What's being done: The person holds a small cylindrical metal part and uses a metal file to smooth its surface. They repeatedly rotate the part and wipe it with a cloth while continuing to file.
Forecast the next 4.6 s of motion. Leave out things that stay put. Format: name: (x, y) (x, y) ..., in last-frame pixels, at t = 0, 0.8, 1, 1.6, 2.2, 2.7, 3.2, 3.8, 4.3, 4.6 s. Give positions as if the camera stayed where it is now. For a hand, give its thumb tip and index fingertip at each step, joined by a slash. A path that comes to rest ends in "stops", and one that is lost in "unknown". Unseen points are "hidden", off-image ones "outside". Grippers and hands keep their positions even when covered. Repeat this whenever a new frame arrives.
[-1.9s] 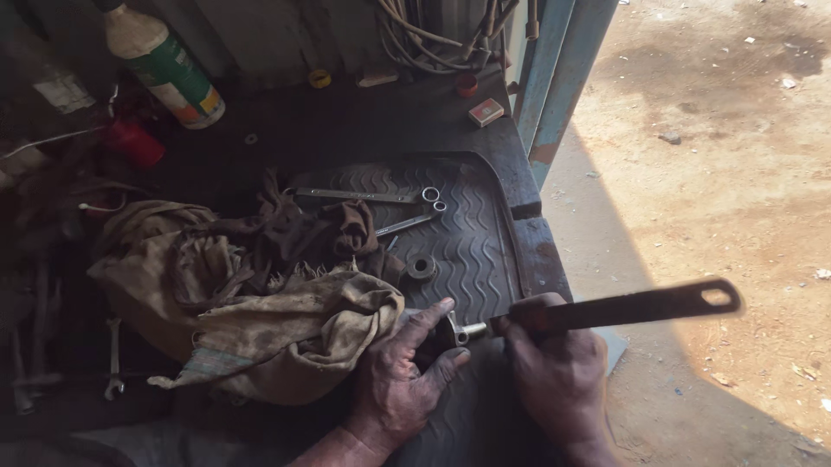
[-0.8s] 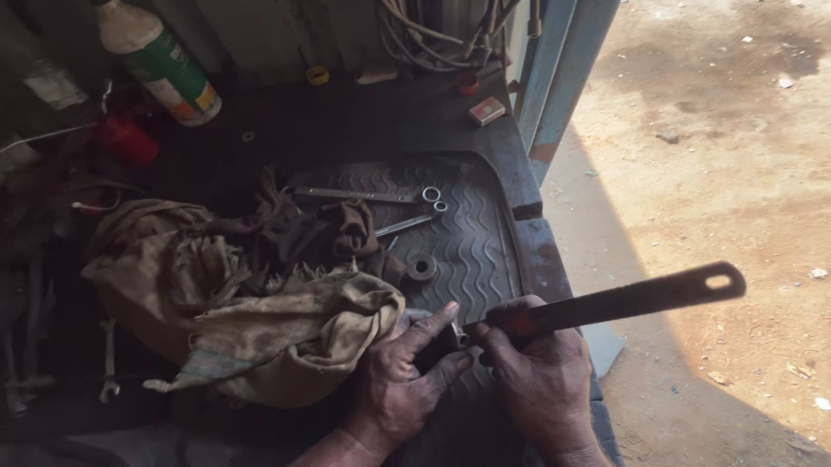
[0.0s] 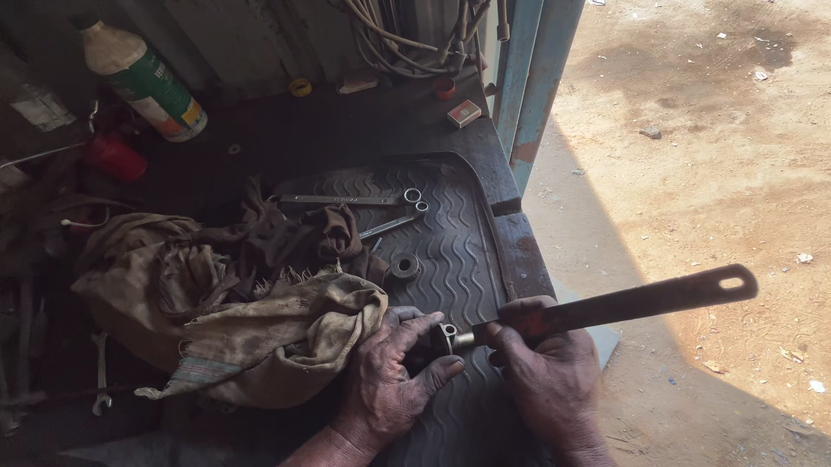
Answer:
flat metal file with red marking: (615, 306) (603, 303) (602, 297) (592, 282) (610, 284) (597, 273) (598, 275) (599, 284) (588, 284) (600, 282)

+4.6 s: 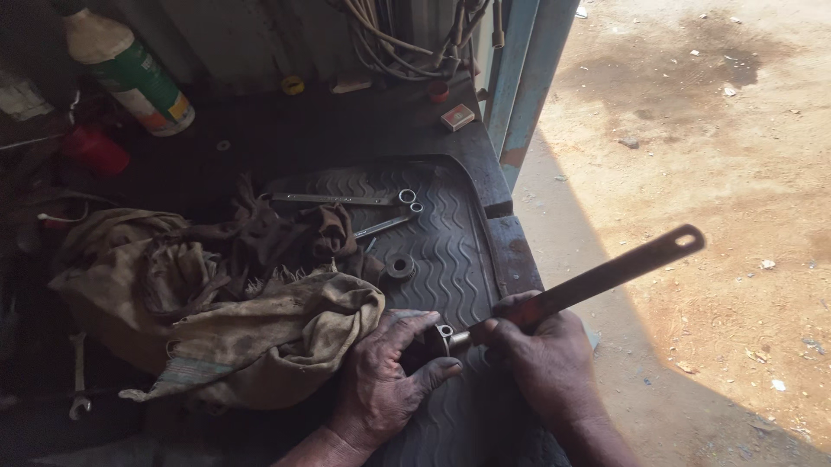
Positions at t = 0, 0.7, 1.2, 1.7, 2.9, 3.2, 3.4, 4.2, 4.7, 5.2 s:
flat metal file with red marking: (588, 284) (590, 299) (612, 286) (603, 304) (601, 306) (593, 298) (589, 296) (600, 313) (629, 328) (609, 322)
small cylindrical metal part with brass tube: (436, 342) (434, 337) (438, 339) (435, 342) (437, 334) (436, 335) (436, 336) (435, 330) (438, 326) (434, 318)
left hand: (462, 369)/(440, 315) (456, 358)/(437, 314) (458, 357)/(438, 311) (453, 372)/(435, 305) (456, 365)/(436, 303) (455, 366)/(437, 306) (457, 364)/(439, 305) (453, 353)/(432, 299) (454, 339)/(443, 294) (447, 326)/(437, 289)
right hand: (486, 331)/(491, 321) (476, 329)/(483, 322) (499, 318)/(501, 312) (489, 314)/(493, 308) (486, 328)/(493, 323) (479, 328)/(486, 322) (481, 327)/(490, 321) (475, 328)/(480, 319) (496, 320)/(503, 313) (497, 318)/(496, 315)

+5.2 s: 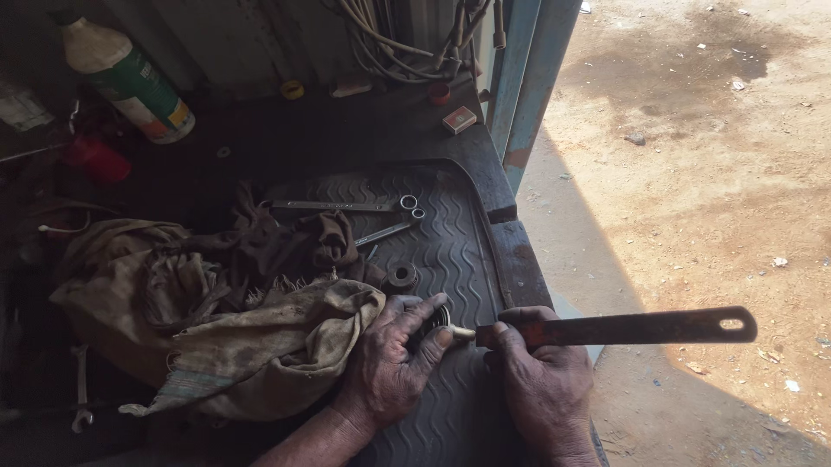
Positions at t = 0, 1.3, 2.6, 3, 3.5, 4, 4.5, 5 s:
flat metal file with red marking: (617, 330) (595, 301) (585, 291) (587, 294) (596, 290) (503, 276) (418, 262) (418, 262)
small cylindrical metal part with brass tube: (438, 326) (437, 323) (437, 327) (439, 326) (442, 331) (453, 398) (403, 398) (502, 369)
left hand: (450, 334)/(440, 296) (452, 340)/(442, 297) (454, 344)/(442, 300) (453, 342)/(443, 298) (460, 352)/(443, 300) (442, 390)/(445, 368) (433, 410)/(392, 377) (425, 406)/(410, 346)
right hand: (501, 325)/(501, 322) (484, 321)/(480, 319) (485, 315)/(474, 329) (486, 317)/(473, 333) (500, 320)/(501, 317) (489, 306)/(481, 284) (452, 369)/(458, 364) (491, 362)/(495, 355)

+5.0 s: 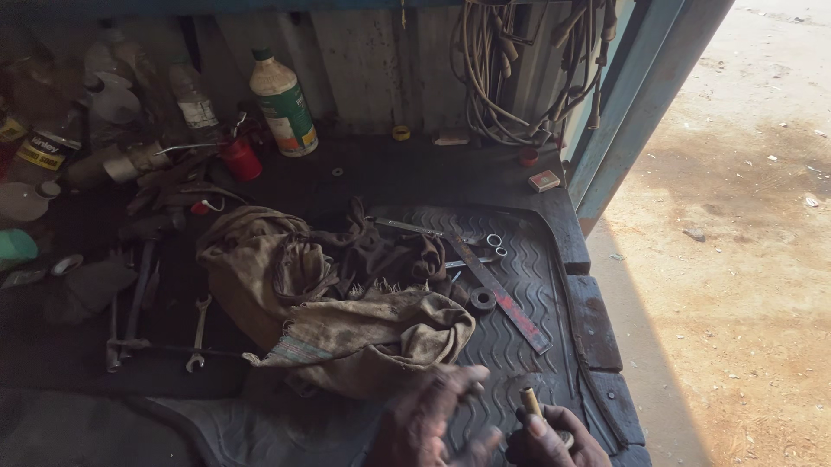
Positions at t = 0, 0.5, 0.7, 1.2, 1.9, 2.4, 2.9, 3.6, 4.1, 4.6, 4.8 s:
small cylindrical metal part with brass tube: (541, 425) (554, 422) (553, 425) (555, 425) (547, 428) (543, 436) (547, 434) (536, 429) (528, 426) (535, 443) (550, 444)
frayed beige cloth: (330, 317) (321, 293) (323, 313) (346, 348) (352, 339) (345, 326) (349, 335) (342, 331) (338, 343) (341, 350) (346, 350)
left hand: (487, 423)/(481, 364) (323, 313)/(337, 304) (381, 372)/(378, 372) (339, 359)/(322, 368) (339, 307)/(314, 362) (337, 260)/(348, 274) (341, 302)/(361, 289) (510, 444)/(513, 418) (503, 410)/(484, 419) (519, 409)/(501, 430) (533, 413)/(507, 424)
right hand: (533, 415)/(535, 411) (551, 419)/(542, 403) (550, 425)/(541, 406) (551, 424)/(546, 405) (548, 428)/(543, 405) (539, 429)/(536, 402) (548, 428)/(533, 403) (562, 405)/(524, 394) (501, 436)/(520, 382) outside/(536, 435) outside/(544, 426)

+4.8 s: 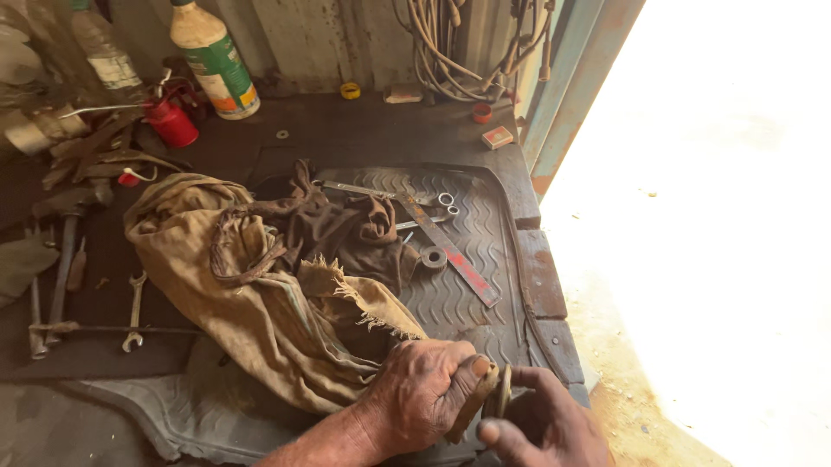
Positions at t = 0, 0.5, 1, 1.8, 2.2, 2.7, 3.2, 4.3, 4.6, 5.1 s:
small cylindrical metal part with brass tube: (505, 392) (480, 365) (548, 358) (544, 425) (536, 420) (520, 403) (550, 400) (539, 402) (539, 396) (532, 396)
frayed beige cloth: (296, 318) (308, 327) (310, 322) (289, 319) (285, 313) (278, 307) (277, 304) (292, 301) (292, 293) (292, 303)
left hand: (484, 363)/(461, 376) (455, 329)/(451, 350) (434, 294)/(450, 319) (426, 331)/(450, 338) (444, 359)/(479, 349) (494, 387)/(485, 376) (471, 307)/(472, 337) (462, 326)/(476, 341) (511, 392)/(520, 363) (507, 394)/(513, 394)
right hand: (484, 419)/(501, 376) (474, 404)/(487, 334) (540, 381)/(547, 341) (582, 420)/(530, 420) (574, 405)/(513, 414) (529, 402)/(491, 416) (551, 421)/(572, 372) (524, 408)/(555, 375) (520, 404)/(550, 369) (502, 405)/(540, 378)

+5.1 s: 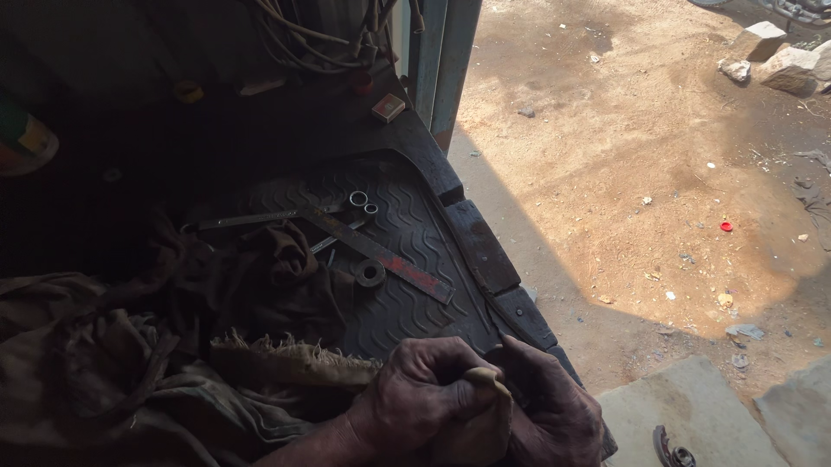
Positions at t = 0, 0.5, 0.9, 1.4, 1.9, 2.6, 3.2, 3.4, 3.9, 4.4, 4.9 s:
small cylindrical metal part with brass tube: (509, 365) (503, 370) (524, 360) (439, 340) (376, 391) (354, 381) (364, 386) (369, 394) (354, 397) (377, 406) (412, 422)
frayed beige cloth: (218, 400) (214, 395) (220, 398) (215, 417) (242, 395) (226, 396) (188, 404) (185, 403) (193, 396) (191, 409) (194, 404)
left hand: (494, 388)/(499, 383) (435, 315)/(455, 328) (464, 370)/(477, 362) (379, 308)/(440, 302) (336, 393)/(358, 344) (327, 377)/(342, 356) (348, 358)/(373, 361) (361, 362)/(384, 370) (343, 379)/(377, 375) (368, 381)/(396, 389) outside/(406, 408)
right hand: (486, 387)/(510, 345) (497, 384)/(520, 338) (525, 367)/(534, 331) (459, 358)/(448, 319) (483, 384)/(488, 372) (502, 346)/(510, 337) (431, 380)/(419, 353) (409, 406)/(400, 380) (389, 400)/(391, 391) (405, 403)/(409, 397) (425, 380)/(413, 377)

